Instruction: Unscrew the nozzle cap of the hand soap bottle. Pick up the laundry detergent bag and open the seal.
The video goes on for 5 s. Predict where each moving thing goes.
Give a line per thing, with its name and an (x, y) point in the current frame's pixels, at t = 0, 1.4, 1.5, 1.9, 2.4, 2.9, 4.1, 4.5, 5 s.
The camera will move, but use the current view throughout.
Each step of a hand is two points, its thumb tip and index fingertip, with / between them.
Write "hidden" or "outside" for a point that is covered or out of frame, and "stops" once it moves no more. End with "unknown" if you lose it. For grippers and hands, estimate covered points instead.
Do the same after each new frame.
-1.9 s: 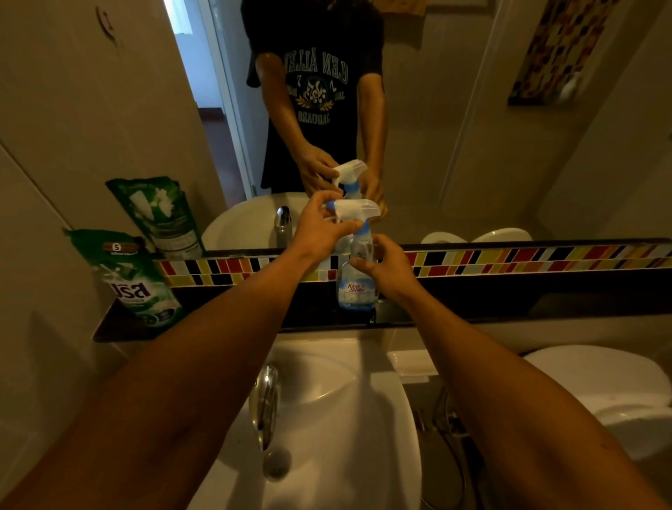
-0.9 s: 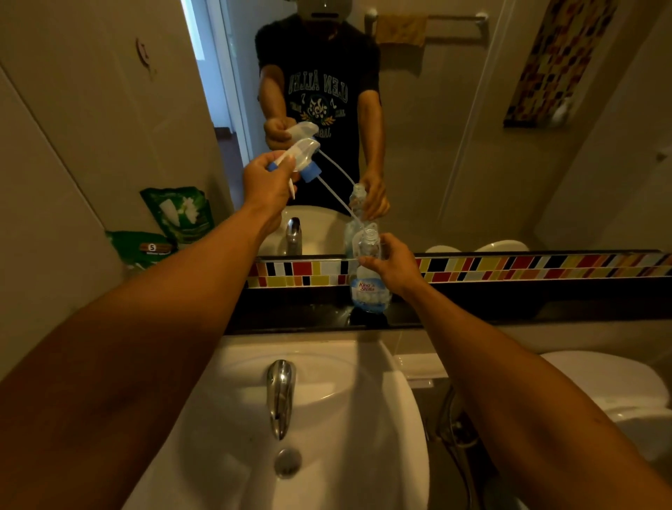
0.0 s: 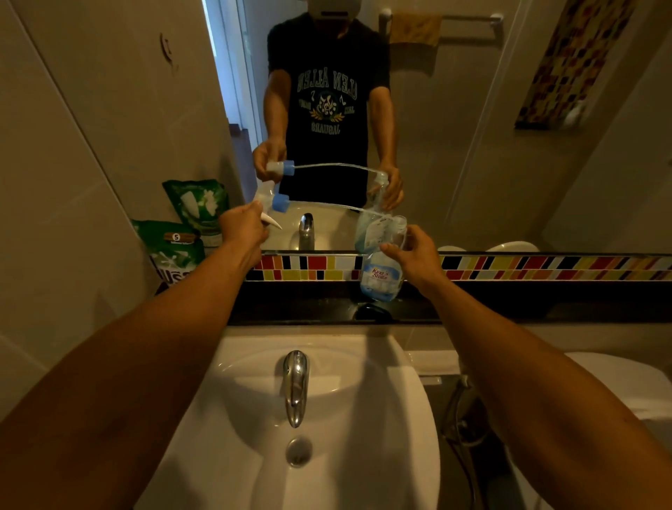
clear plastic bottle with blue label: (383, 265) (322, 274) stops
white and blue spray nozzle with tube: (268, 200) (267, 291) (267, 291) (267, 296) (267, 296) (267, 296) (267, 296) hidden hidden
green laundry detergent pouch: (172, 252) (172, 252) (172, 252) (172, 252) (172, 252) (159, 264) (233, 228) (262, 243) (275, 253)
left hand: (261, 206)/(268, 212) (263, 300)/(262, 301) (262, 302)/(263, 303) (260, 301)/(253, 294) (189, 312)/(184, 299) (144, 271)/(143, 253) (223, 203)/(227, 204) (244, 211)/(252, 211) (248, 218)/(254, 203)
right hand: (384, 247)/(393, 233) (322, 265)/(326, 243) (323, 268)/(327, 245) (335, 276)/(348, 260) (263, 299)/(264, 286) (202, 278)/(208, 260) (262, 246)/(286, 224) (265, 263)/(310, 228) (273, 269)/(311, 236)

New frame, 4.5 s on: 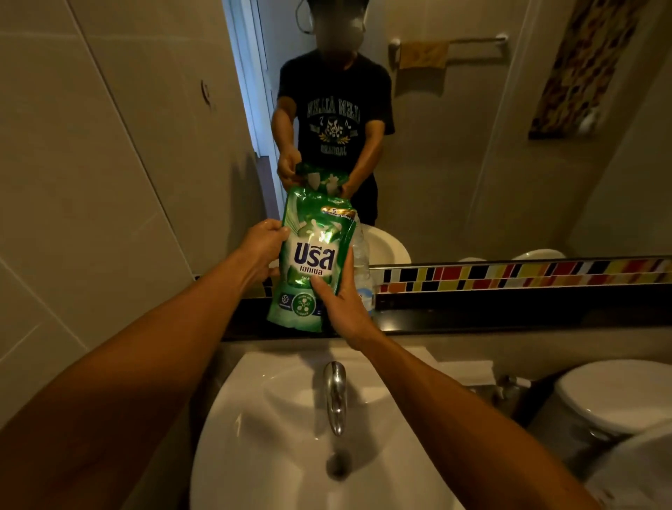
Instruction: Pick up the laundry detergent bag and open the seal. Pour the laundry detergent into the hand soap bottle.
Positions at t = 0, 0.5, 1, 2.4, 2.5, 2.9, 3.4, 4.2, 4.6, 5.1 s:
left hand: (288, 231)/(294, 231) (291, 237)/(295, 224) (296, 235)/(298, 221) (297, 229)/(300, 216) (297, 229)/(301, 216) (296, 228)/(299, 214) (296, 225)/(297, 211) (295, 222)/(298, 208) stops

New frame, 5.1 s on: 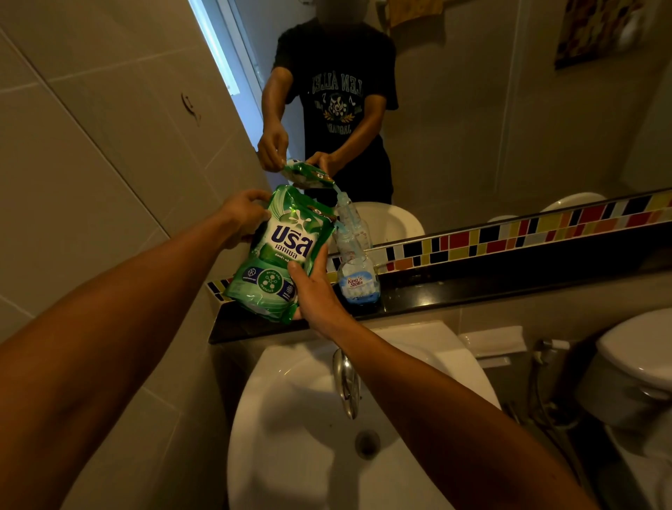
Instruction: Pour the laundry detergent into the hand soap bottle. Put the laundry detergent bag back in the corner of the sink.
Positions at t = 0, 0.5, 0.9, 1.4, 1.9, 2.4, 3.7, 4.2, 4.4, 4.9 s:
green laundry detergent pouch: (284, 252) (283, 252) (281, 251) (281, 249) (281, 249) (292, 257) (247, 293) (207, 285) stops
left hand: (267, 214)/(271, 200) (268, 214)/(272, 199) (267, 212)/(272, 198) (266, 209)/(273, 196) (267, 207)/(272, 195) (272, 222)/(275, 209) (223, 286)/(224, 283) (185, 286)/(188, 282) (184, 287)/(185, 284) (214, 316)/(218, 312)
right hand: (290, 265)/(325, 240) (289, 264)/(325, 239) (287, 263)/(323, 238) (287, 261)/(322, 237) (287, 260)/(321, 236) (295, 272)/(329, 244) (282, 275)/(278, 275) (241, 268)/(237, 267) (239, 265)/(235, 264) (256, 286)/(262, 271)

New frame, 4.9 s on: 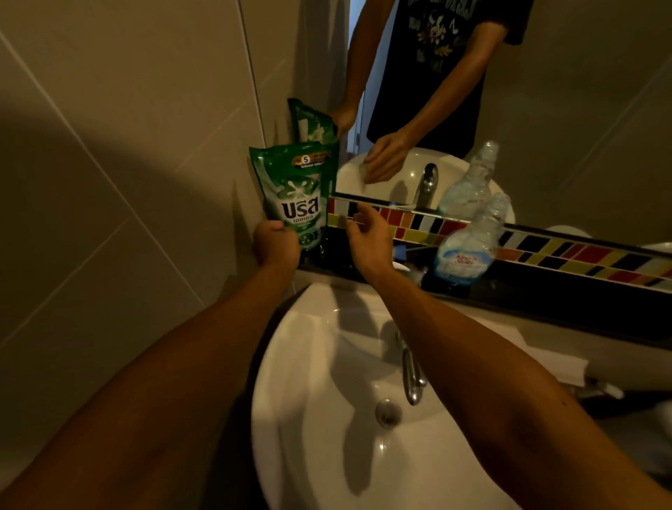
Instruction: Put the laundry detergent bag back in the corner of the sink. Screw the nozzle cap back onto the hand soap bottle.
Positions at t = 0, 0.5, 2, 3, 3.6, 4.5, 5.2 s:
clear plastic bottle with blue label: (469, 248) (469, 248) (485, 253) (527, 307) (503, 306) (489, 304) (486, 298)
white and blue spray nozzle with tube: (399, 258) (399, 258) (384, 221) (373, 125) (440, 140) (501, 194) (512, 182)
left hand: (288, 237)/(290, 232) (381, 261)/(365, 240) (393, 228)/(377, 211) (379, 130)/(361, 98) (440, 159)/(437, 112) (514, 211)/(510, 167) (513, 208)/(520, 152)
right hand: (350, 221)/(359, 204) (452, 273)/(465, 257) (493, 230)/(499, 211) (516, 268)/(530, 250) (492, 273)/(498, 247) (475, 262)/(480, 239) (482, 253)/(486, 230)

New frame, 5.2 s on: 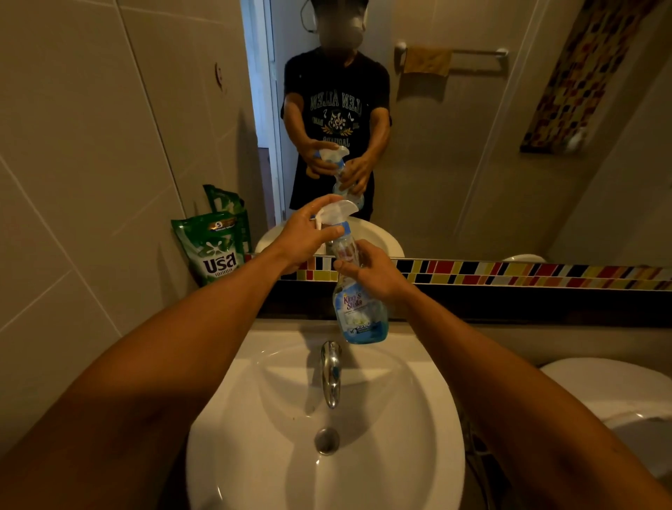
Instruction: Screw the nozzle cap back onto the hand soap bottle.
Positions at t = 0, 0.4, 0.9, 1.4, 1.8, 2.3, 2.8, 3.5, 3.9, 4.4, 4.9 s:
clear plastic bottle with blue label: (357, 298) (355, 293) (351, 291) (350, 291) (352, 291) (353, 292) (351, 292) (352, 296) (351, 298) (358, 286) (373, 272)
white and blue spray nozzle with tube: (336, 215) (334, 210) (331, 208) (330, 208) (332, 208) (335, 209) (332, 209) (333, 207) (339, 217) (361, 231) (378, 230)
left hand: (344, 230)/(341, 198) (345, 226)/(334, 198) (343, 221)/(331, 196) (343, 220)/(330, 195) (345, 219)/(332, 195) (344, 220)/(333, 198) (344, 222)/(330, 197) (345, 222)/(338, 193) (350, 230)/(344, 203) (345, 275)/(340, 255) (370, 282)/(360, 262)
right hand: (336, 261)/(340, 249) (334, 256)/(338, 244) (330, 253)/(336, 243) (328, 255)/(334, 243) (331, 254)/(336, 244) (333, 256)/(337, 246) (330, 255)/(335, 243) (334, 251)/(331, 243) (339, 260)/(335, 252) (353, 266)/(355, 251) (372, 256)/(373, 243)

